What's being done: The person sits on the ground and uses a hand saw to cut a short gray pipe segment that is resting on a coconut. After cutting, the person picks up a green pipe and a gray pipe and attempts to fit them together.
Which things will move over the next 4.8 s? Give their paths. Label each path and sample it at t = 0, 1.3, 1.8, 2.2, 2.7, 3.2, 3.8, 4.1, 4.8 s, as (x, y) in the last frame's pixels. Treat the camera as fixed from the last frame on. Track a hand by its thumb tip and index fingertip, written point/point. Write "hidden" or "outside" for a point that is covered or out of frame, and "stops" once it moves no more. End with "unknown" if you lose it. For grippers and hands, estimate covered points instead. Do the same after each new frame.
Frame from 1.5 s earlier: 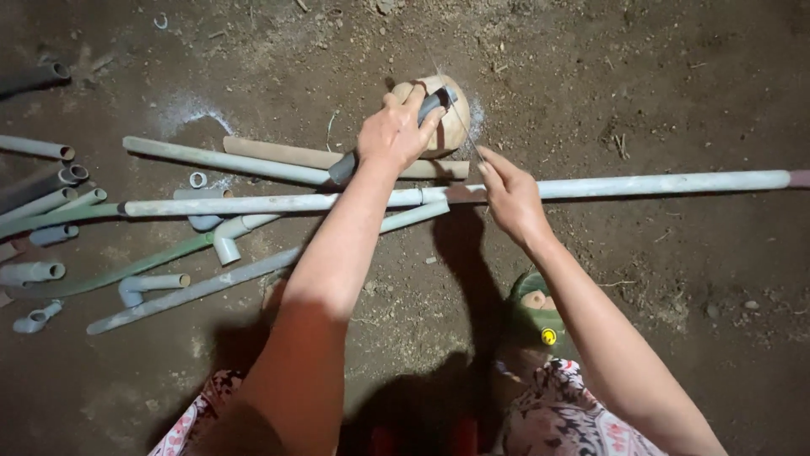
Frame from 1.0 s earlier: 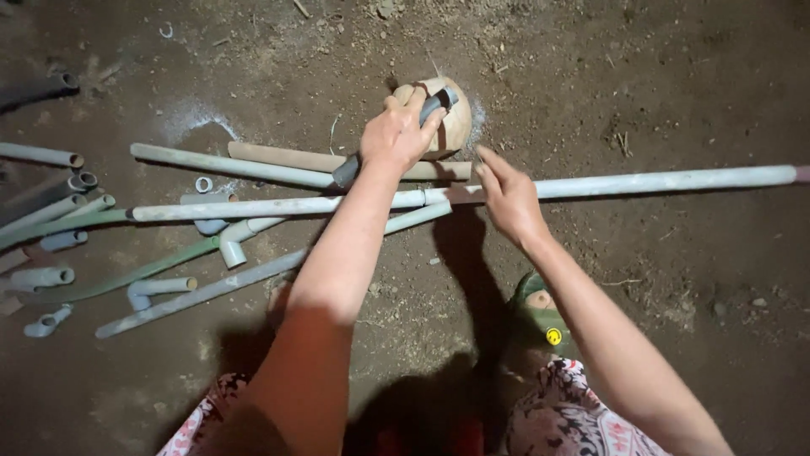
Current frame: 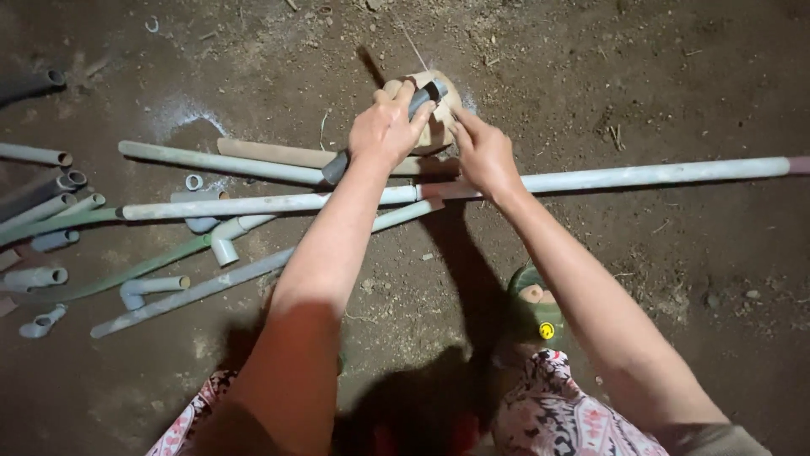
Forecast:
hand saw with black handle: (429, 73) (462, 125) (468, 137) (458, 122) (447, 102) (436, 81) (439, 77) (463, 119) (449, 95)
right hand: (458, 132)/(456, 112) (485, 179)/(478, 160) (482, 173)/(481, 151) (476, 163)/(475, 142) (466, 149)/(465, 126) (462, 127)/(460, 108) (464, 129)/(465, 109) (488, 172)/(485, 149) (469, 140)/(468, 119)

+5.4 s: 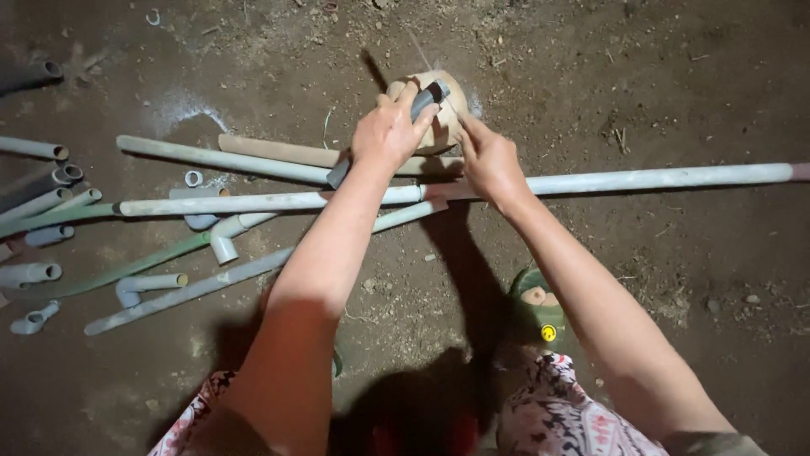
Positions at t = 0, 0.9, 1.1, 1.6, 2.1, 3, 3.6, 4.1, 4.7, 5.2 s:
hand saw with black handle: (438, 86) (462, 125) (438, 81) (457, 115) (463, 124) (458, 107) (621, 166) hidden outside (514, 38)
short dark gray pipe segment: (387, 133) (387, 132) (388, 130) (386, 131) (387, 133) (377, 128) (307, 124) (280, 107) (240, 82) (364, 105)
left hand: (433, 109)/(411, 83) (431, 104)/(410, 80) (432, 106)/(411, 80) (432, 105)/(412, 80) (432, 105)/(411, 80) (422, 100)/(401, 76) (385, 96)/(359, 52) unknown
right hand: (463, 139)/(463, 119) (486, 181)/(483, 157) (466, 138)/(464, 115) (475, 159)/(475, 134) (488, 180)/(487, 156) (473, 140)/(470, 121) (607, 212)/(598, 216) unknown

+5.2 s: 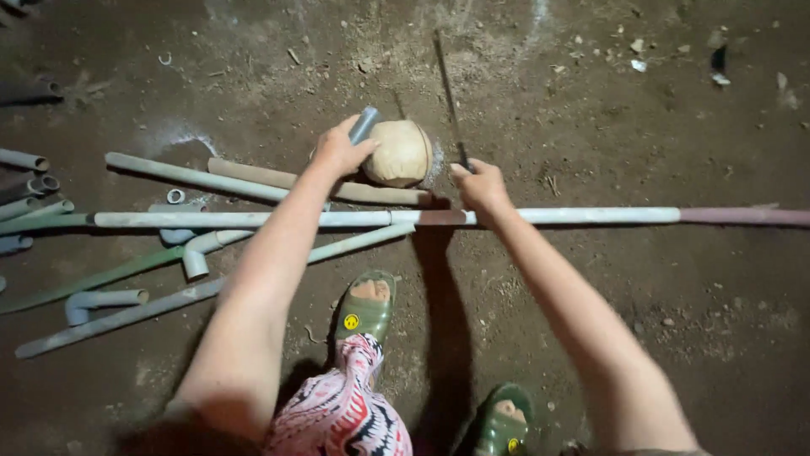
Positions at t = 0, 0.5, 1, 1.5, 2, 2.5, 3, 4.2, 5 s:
hand saw with black handle: (452, 111) (431, 127) (425, 179) (426, 194) (426, 192) (425, 181) (424, 178) (414, 146) (426, 190)
short dark gray pipe segment: (339, 147) (357, 171) (362, 177) (367, 176) stops
tan coconut: (397, 153) (398, 162) (409, 167) stops
left hand: (377, 145)/(357, 121) (396, 168)/(378, 145) (393, 175)/(385, 163) (401, 177)/(396, 159) (404, 177)/(398, 152) (397, 175)/(387, 163) (386, 162)/(386, 160) (384, 168)/(383, 162) (381, 169)/(381, 162)
right hand: (454, 171)/(456, 174) (426, 172)/(426, 173) (444, 218)/(440, 206) (443, 232)/(437, 218) (445, 232)/(438, 218) (447, 231)/(441, 217) (443, 222)/(438, 210) (426, 187)/(428, 176) (437, 235)/(438, 219)

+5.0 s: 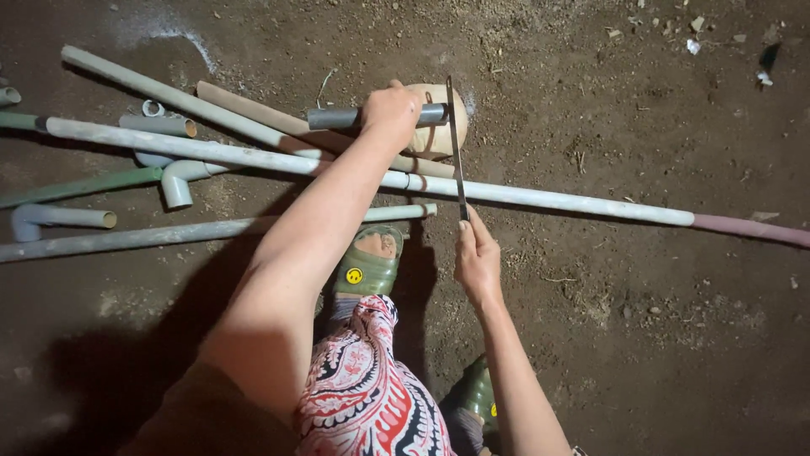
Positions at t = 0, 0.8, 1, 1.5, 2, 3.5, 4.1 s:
hand saw with black handle: (457, 165) (455, 116) (457, 165) (452, 117) (455, 72) (463, 149) (460, 114)
left hand: (397, 113)/(398, 103) (403, 110)/(401, 98) (400, 106)/(398, 99) (400, 105)/(401, 95) (412, 104)/(405, 103) (413, 102)/(413, 101) (404, 105)/(398, 88)
right hand: (461, 226)/(462, 203) (457, 179)/(458, 159) (459, 226)/(464, 203) (457, 184)/(460, 166) (456, 138)/(459, 120) (462, 213)/(464, 194) (460, 176)/(463, 160)

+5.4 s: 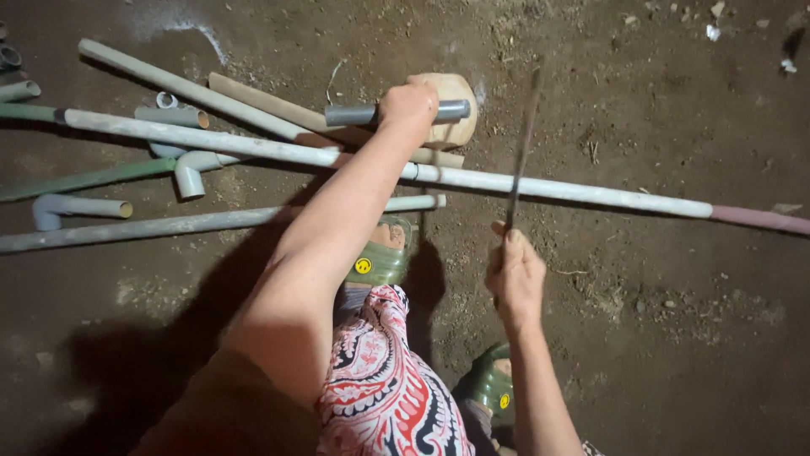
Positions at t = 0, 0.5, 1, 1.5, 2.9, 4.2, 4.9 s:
hand saw with black handle: (521, 165) (508, 155) (489, 172) (475, 172) (471, 129) (472, 168) (464, 90)
right hand: (505, 234)/(489, 228) (502, 233)/(493, 233) (488, 233)/(494, 207) (481, 232)/(481, 210) (473, 195)/(472, 173) (471, 231)/(474, 206) (465, 157)/(469, 136)

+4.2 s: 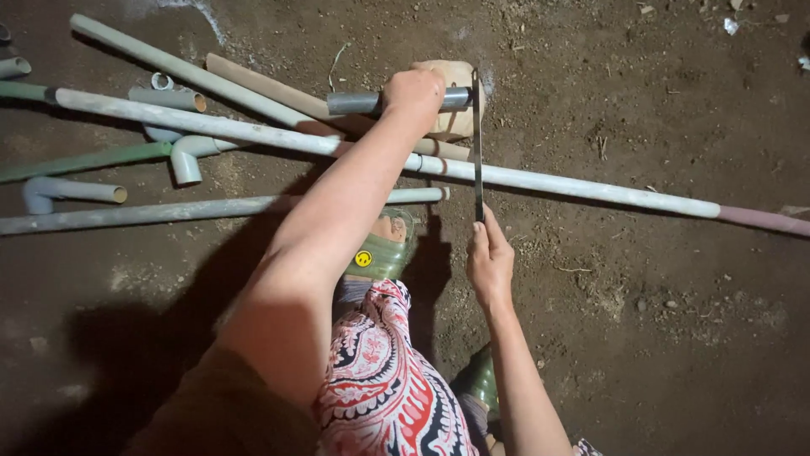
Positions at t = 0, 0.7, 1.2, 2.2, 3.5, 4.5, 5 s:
hand saw with black handle: (478, 162) (472, 80) (478, 131) (546, 146) (475, 143) (472, 152) (479, 136)
left hand: (421, 99)/(417, 69) (420, 95)/(413, 70) (417, 96)/(421, 71) (418, 91)/(420, 72) (416, 103)/(416, 83) stops
right hand: (476, 227)/(480, 201) (472, 151)/(476, 128) (476, 196)/(481, 173) (528, 220)/(505, 219) (481, 205)/(478, 186) (472, 220)/(475, 198) (479, 203)/(484, 183)

